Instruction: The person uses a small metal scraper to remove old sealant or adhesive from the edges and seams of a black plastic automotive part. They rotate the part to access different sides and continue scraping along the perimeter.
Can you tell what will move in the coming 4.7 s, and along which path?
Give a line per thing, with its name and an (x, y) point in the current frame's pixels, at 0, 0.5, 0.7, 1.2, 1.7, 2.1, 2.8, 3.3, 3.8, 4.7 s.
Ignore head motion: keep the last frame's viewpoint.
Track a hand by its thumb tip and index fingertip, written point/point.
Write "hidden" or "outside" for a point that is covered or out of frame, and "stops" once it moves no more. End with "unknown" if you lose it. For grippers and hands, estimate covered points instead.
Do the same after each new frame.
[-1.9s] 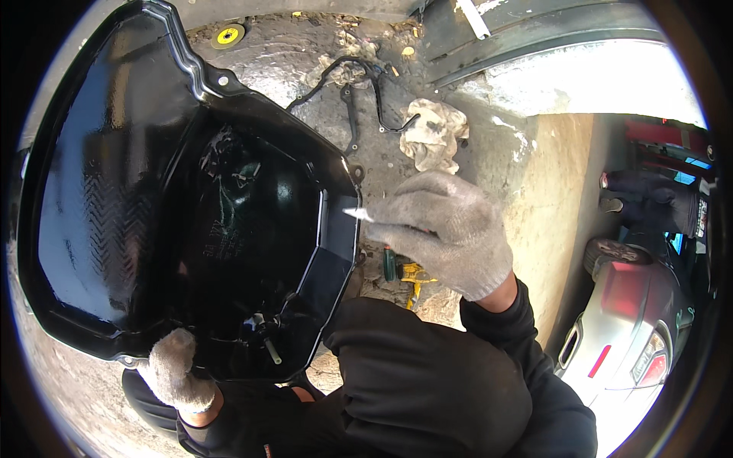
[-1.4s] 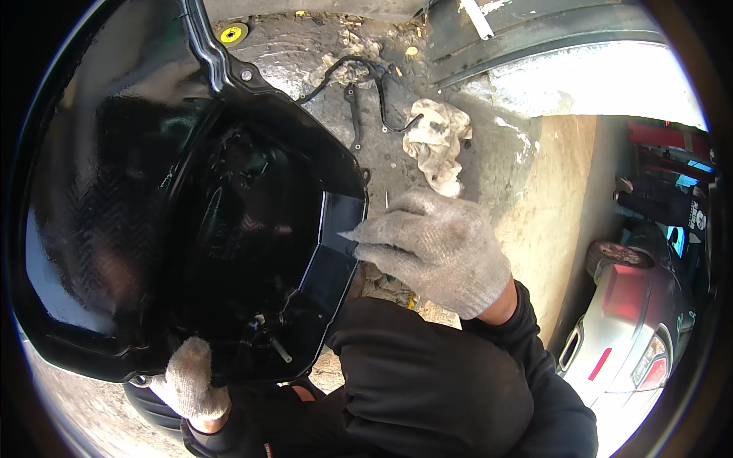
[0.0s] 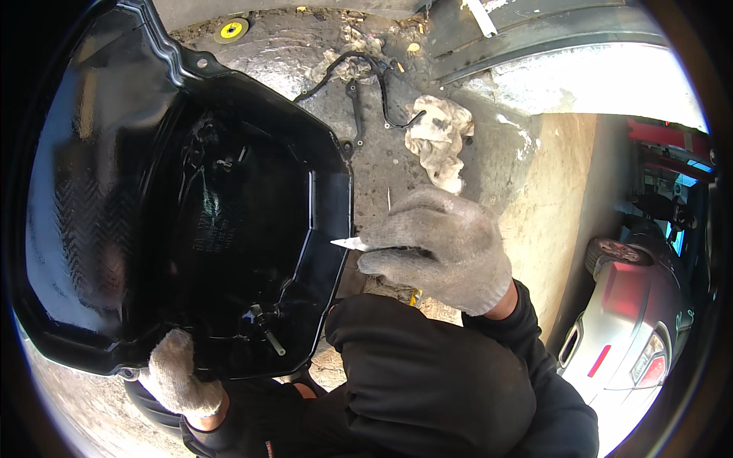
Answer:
black automotive oil pan: (170, 212) (210, 224) (215, 229) (218, 235) (228, 239) (228, 236) (226, 232) (217, 226) (214, 226) (205, 216)
small metal scraper blade: (356, 244) (372, 268) (363, 276) (372, 273) (353, 265) (363, 226) (360, 279) (370, 259) (381, 228) (386, 217)
left hand: (188, 345)/(172, 324) (169, 305)/(171, 289) (162, 296)/(184, 278) (174, 284)/(196, 270) (185, 285)/(203, 265) (183, 287)/(204, 262) (164, 295)/(194, 258) (169, 301)/(177, 269) (165, 303)/(170, 271) (169, 320)/(174, 320)
right hand: (378, 261)/(374, 246) (382, 285)/(370, 248) (376, 292)/(362, 259) (390, 284)/(382, 255) (375, 285)/(364, 247) (381, 264)/(376, 224) (396, 304)/(373, 272) (400, 283)/(387, 255) (407, 255)/(401, 228) (403, 260)/(396, 236)

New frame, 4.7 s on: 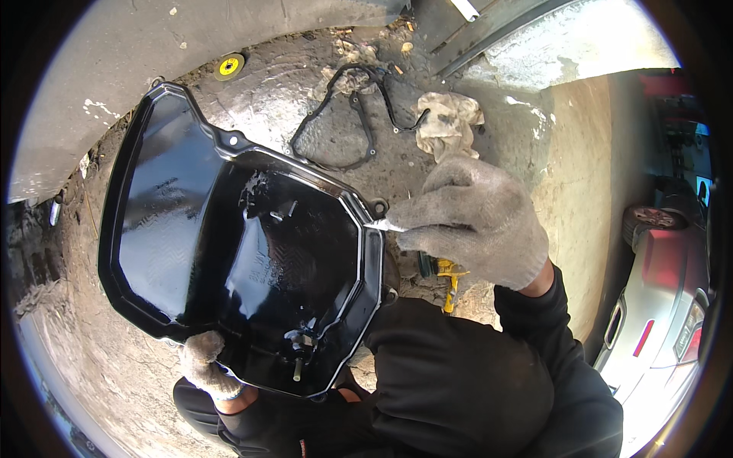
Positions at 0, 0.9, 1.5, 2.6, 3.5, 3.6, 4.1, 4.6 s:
black automotive oil pan: (235, 244) (250, 254) (251, 256) (246, 254) (251, 255) (251, 254) (255, 259) (260, 260)
small metal scraper blade: (387, 226) (388, 249) (388, 260) (397, 227) (398, 244) (397, 230) (400, 268) (397, 275)
left hand: (211, 338)/(217, 338) (209, 324)/(213, 310) (216, 349)/(216, 329) (215, 342)/(223, 332) (207, 347)/(215, 339) (207, 347)/(215, 341) (202, 324)/(206, 321) (218, 331)/(222, 318)
right hand: (409, 264)/(397, 242) (419, 265)/(403, 237) (418, 276)/(402, 248) (416, 248)/(404, 219) (420, 259)/(409, 232) (420, 249)/(407, 223) (425, 281)/(404, 254) (425, 279)/(408, 258)

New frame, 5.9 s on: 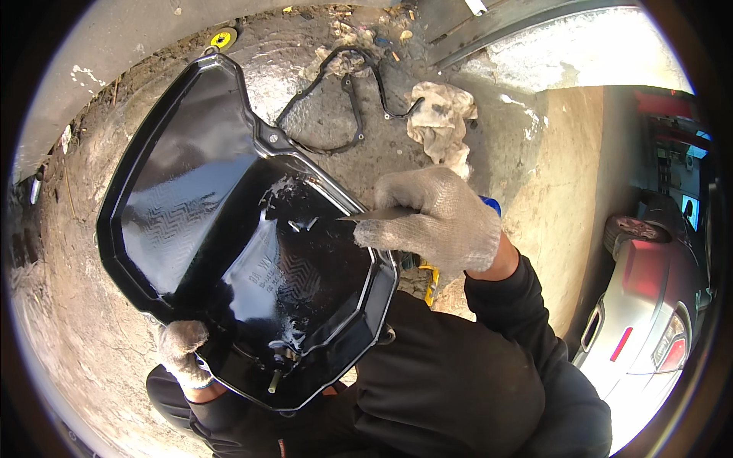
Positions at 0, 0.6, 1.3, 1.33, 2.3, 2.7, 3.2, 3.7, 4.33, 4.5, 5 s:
black automotive oil pan: (238, 240) (239, 244) (216, 238) (217, 239) (267, 228) (277, 229) (261, 212) (248, 208) (207, 207) (204, 210) (233, 221)
small metal scraper blade: (376, 215) (374, 178) (353, 201) (355, 200) (348, 205) (340, 207) (298, 204) (297, 186) (344, 252) (340, 269) (309, 273)
left hand: (200, 320)/(198, 308) (187, 308)/(180, 300) (171, 320)/(171, 305) (170, 318)/(170, 303) (277, 326)/(277, 271) (286, 279)/(294, 262) (290, 271)/(289, 259) (273, 275)/(285, 253) (219, 302)/(232, 263) (216, 307)/(231, 268) (233, 303)/(244, 259)
right hand: (360, 241)/(396, 231) (341, 206)/(323, 185) (342, 250)/(361, 199) (341, 243)/(362, 201) (338, 236)/(352, 238) (341, 221)/(364, 218) (317, 203)/(320, 192) (310, 190)/(317, 174) (360, 263)/(329, 252) (349, 281)/(329, 279) (326, 288)/(314, 275)

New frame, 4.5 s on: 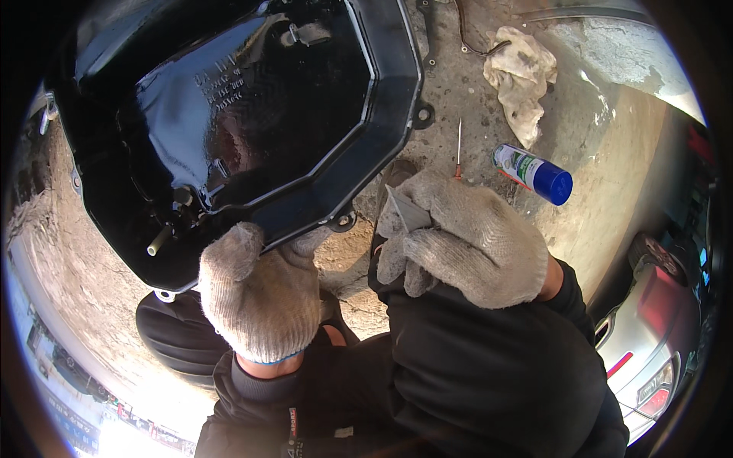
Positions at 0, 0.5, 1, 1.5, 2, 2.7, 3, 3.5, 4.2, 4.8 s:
black automotive oil pan: (223, 103) (265, 117) (235, 122) (221, 130) (211, 132) (200, 138) (208, 130) (220, 123) (219, 127) (212, 132)
small metal scraper blade: (407, 211) (366, 209) (383, 201) (373, 206) (373, 177) (342, 215) (331, 239) (353, 193) (342, 207) (359, 179)
left hand: (221, 243)/(250, 188) (246, 241)/(272, 176) (238, 258)/(263, 203) (249, 270)/(272, 219) (254, 267)/(270, 223) (289, 290)/(296, 257) (258, 276)/(273, 235) (247, 251)/(254, 213) (249, 264)/(265, 224) (266, 260)/(275, 217)
right hand: (417, 230)/(389, 221) (387, 235)/(371, 212) (399, 216)/(382, 221) (393, 221)/(378, 231) (378, 213)/(373, 227) (357, 215)/(364, 242) (351, 236)/(359, 260) (370, 217)/(362, 212) (361, 237)/(355, 229) (360, 209)/(368, 224)

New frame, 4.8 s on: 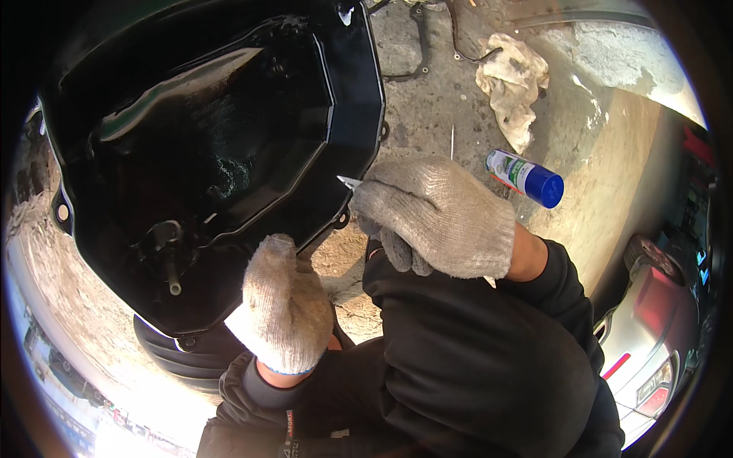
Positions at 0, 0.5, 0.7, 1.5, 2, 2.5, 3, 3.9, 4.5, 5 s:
black automotive oil pan: (212, 137) (212, 133) (217, 127) (229, 125) (227, 125) (253, 124) (276, 127) (323, 169) (303, 177) (301, 174)
small metal scraper blade: (352, 183) (334, 227) (338, 221) (361, 182) (380, 194) (452, 146) (448, 203) (324, 235) (316, 216) (305, 228)
left hand: (263, 261)/(272, 220) (245, 273)/(257, 227) (243, 256)/(256, 209) (237, 239)/(261, 187) (243, 245)/(266, 185) (230, 245)/(258, 189) (234, 237)/(259, 188) (265, 188)/(283, 186) (270, 166)/(257, 171) (274, 166)/(258, 172)
right hand: (352, 211)/(361, 227) (346, 252)/(346, 245) (352, 238)/(351, 236) (327, 211)/(356, 174) (350, 206)/(332, 171) (426, 161)/(417, 125) (424, 220)/(439, 211) (341, 233)/(342, 222) (329, 212)/(327, 200) (325, 225)/(318, 213)

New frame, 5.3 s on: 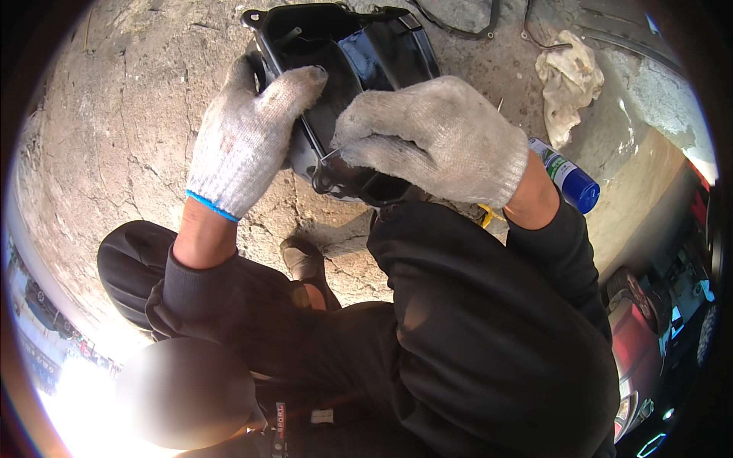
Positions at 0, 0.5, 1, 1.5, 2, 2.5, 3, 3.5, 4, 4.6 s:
small metal scraper blade: (333, 153) (328, 147) (331, 162) (342, 171) (336, 165) (340, 173) (352, 184) (346, 170) (356, 190) (357, 202)
right hand: (353, 153)/(347, 141) (347, 144)/(342, 137) (352, 153)/(346, 139) (362, 167)/(356, 154) (368, 170)/(359, 150) (383, 175)/(366, 156) (388, 174)/(370, 163) (391, 177)/(379, 163) (387, 189)/(342, 164) (398, 210)/(360, 194)

